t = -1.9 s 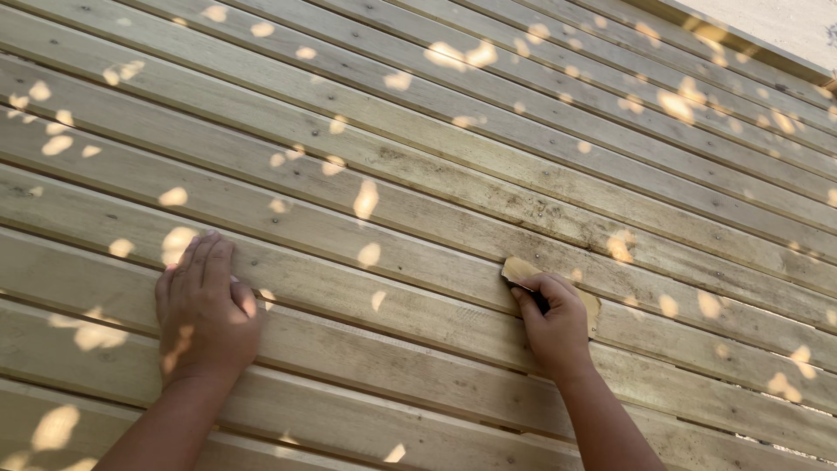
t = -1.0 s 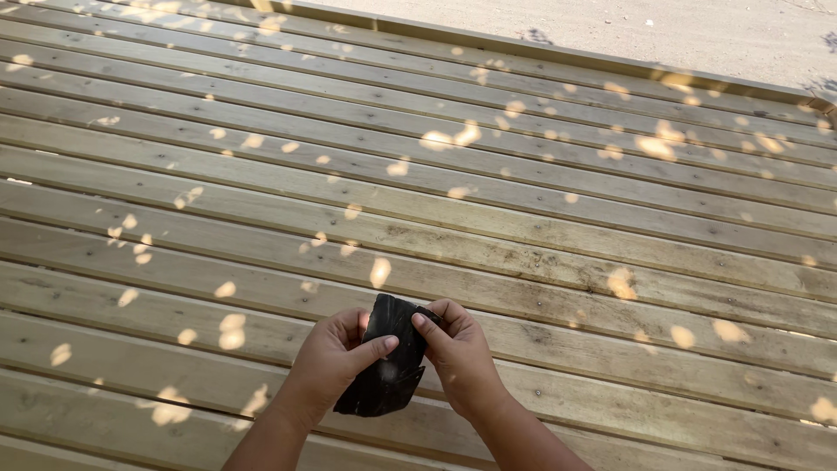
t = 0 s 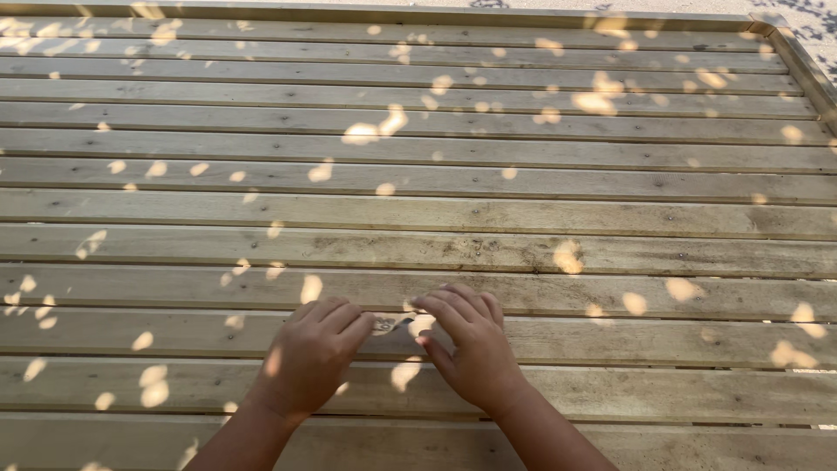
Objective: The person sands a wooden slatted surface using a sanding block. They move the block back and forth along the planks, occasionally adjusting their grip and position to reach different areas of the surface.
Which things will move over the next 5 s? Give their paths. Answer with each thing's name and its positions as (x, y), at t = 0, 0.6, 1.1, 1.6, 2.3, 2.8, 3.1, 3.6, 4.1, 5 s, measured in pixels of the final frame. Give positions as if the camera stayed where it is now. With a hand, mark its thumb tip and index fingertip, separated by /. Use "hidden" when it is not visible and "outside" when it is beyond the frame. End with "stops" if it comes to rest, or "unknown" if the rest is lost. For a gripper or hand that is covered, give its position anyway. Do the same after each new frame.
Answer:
tan and black sandpaper sheet: (396, 327) (408, 278) (305, 272) (277, 268) (237, 281) (393, 277) (267, 278) (215, 294) (426, 261) (422, 291)
left hand: (356, 339)/(366, 322) (442, 295)/(444, 278) (331, 276)/(331, 269) (287, 274)/(285, 265) (265, 280)/(268, 269) (408, 303)/(420, 285) (305, 288)/(302, 258) (245, 296)/(243, 271) (449, 291)/(459, 265) (444, 313)/(454, 284)
right hand: (425, 339)/(420, 305) (501, 295)/(520, 265) (503, 285)/(520, 258) (501, 288)/(520, 262) (503, 288)/(521, 259) (511, 288)/(521, 259) (508, 288)/(518, 261) (508, 288)/(518, 261) (508, 287)/(516, 257) (495, 292)/(507, 259)

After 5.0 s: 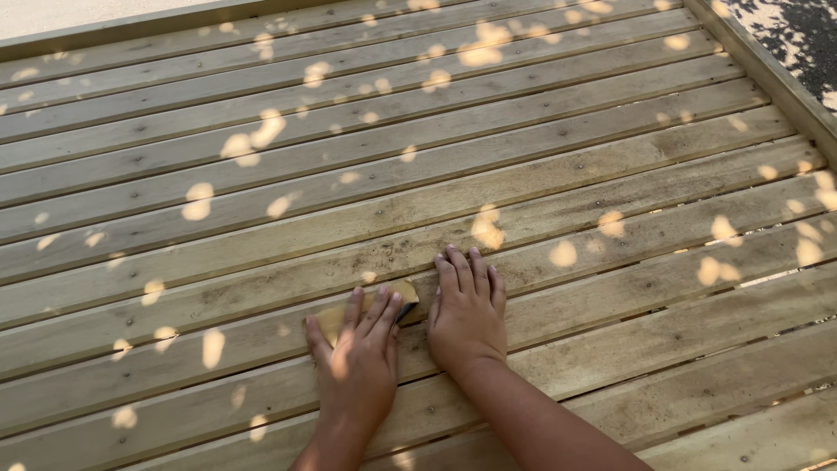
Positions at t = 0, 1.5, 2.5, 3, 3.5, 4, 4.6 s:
tan and black sandpaper sheet: (364, 314) (348, 371) (368, 290) (335, 297) (144, 368) (162, 358) (206, 353)
left hand: (392, 331)/(395, 297) (387, 384)/(393, 347) (390, 296)/(399, 272) (370, 294)/(372, 266) (192, 340)/(190, 314) (192, 339)/(189, 315) (245, 347)/(254, 322)
right hand: (438, 293)/(442, 256) (444, 281)/(446, 245) (454, 270)/(455, 236) stops

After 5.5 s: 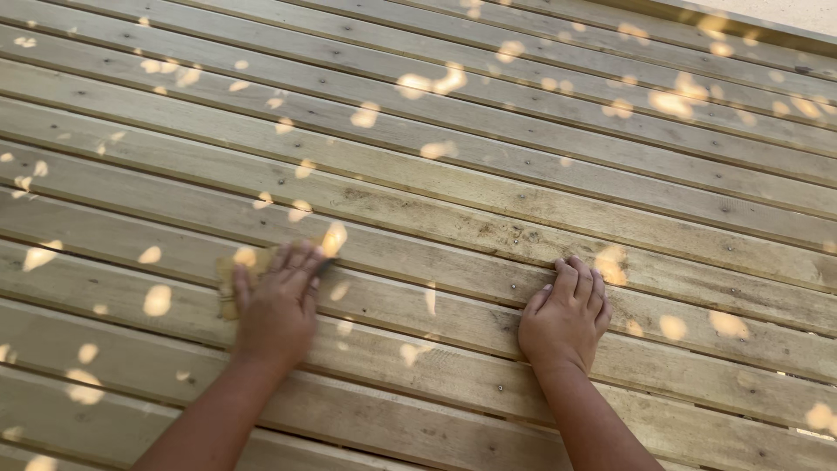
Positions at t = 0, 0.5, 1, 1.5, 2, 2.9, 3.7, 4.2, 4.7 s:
tan and black sandpaper sheet: (271, 273) (472, 230) (483, 224) (369, 211) (249, 190) (473, 200) (444, 201) (489, 196) (464, 205)
left hand: (316, 278)/(320, 249) (506, 252)/(519, 231) (517, 237)/(527, 218) (404, 220)/(411, 202) (287, 179)/(293, 166) (507, 220)/(517, 199) (459, 211)/(463, 192) (504, 207)/(514, 187) (484, 216)/(489, 194)
right hand: (543, 291)/(562, 262) (538, 294)/(556, 266) (533, 293)/(554, 268) (514, 250)/(541, 227) stops

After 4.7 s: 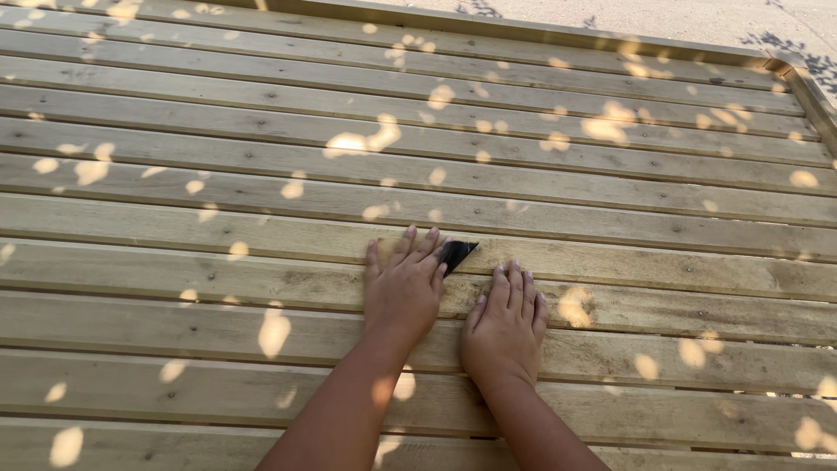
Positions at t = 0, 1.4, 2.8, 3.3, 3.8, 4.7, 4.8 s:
tan and black sandpaper sheet: (420, 256) (413, 307) (445, 259) (423, 289) (412, 322) (441, 232) (427, 266)
left hand: (441, 265)/(444, 241) (435, 322)/(444, 291) (460, 272)/(461, 255) (440, 300)/(438, 291) (430, 328)/(441, 299) (459, 244)/(458, 232) (441, 280)/(443, 263)

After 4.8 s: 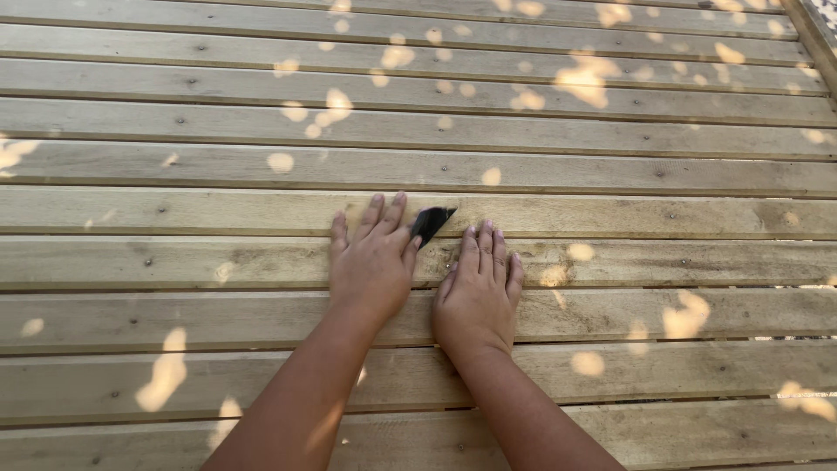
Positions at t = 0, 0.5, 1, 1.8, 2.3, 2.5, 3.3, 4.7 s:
tan and black sandpaper sheet: (399, 230) (395, 200) (375, 212) (364, 224) (348, 200) (308, 284) (300, 274) (355, 244)
left hand: (414, 244)/(416, 226) (413, 211)/(413, 201) (395, 220)/(394, 206) (381, 237)/(381, 220) (367, 206)/(364, 194) (331, 296)/(335, 273) (317, 285)/(315, 279) (366, 254)/(370, 229)
right hand: (453, 268)/(474, 228) (454, 265)/(474, 226) (455, 267)/(475, 227) (457, 265)/(476, 224) (461, 263)/(479, 225) (462, 263)/(480, 223) (464, 264)/(481, 224) (466, 251)/(489, 217)

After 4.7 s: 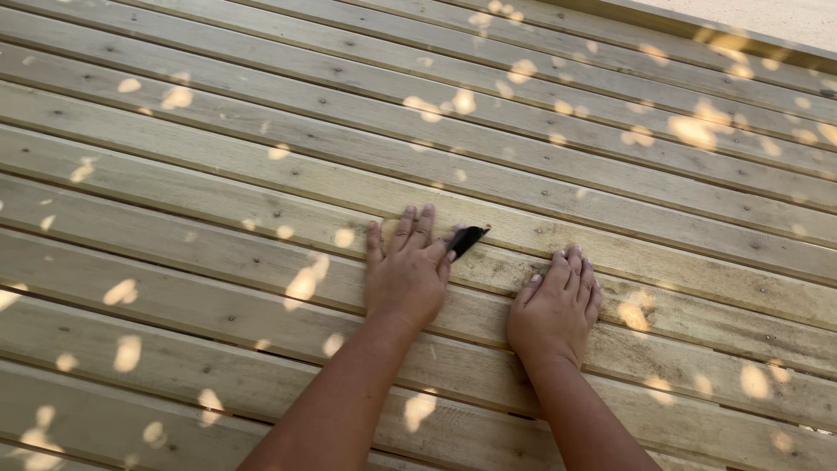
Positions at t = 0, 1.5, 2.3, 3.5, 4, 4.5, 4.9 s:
tan and black sandpaper sheet: (433, 245) (288, 199) (465, 231) (418, 221) (393, 297) (502, 216) (442, 302)
left hand: (443, 257)/(449, 235) (307, 208)/(308, 198) (504, 252)/(503, 251) (459, 240)/(456, 235) (428, 309)/(409, 313) (551, 206)/(550, 163) (488, 306)/(500, 255)
right hand: (537, 277)/(564, 251) (533, 280)/(561, 252) (533, 276)/(564, 252) (533, 281)/(567, 254) (527, 280)/(561, 253) (525, 283)/(559, 258) (519, 286)/(552, 259)

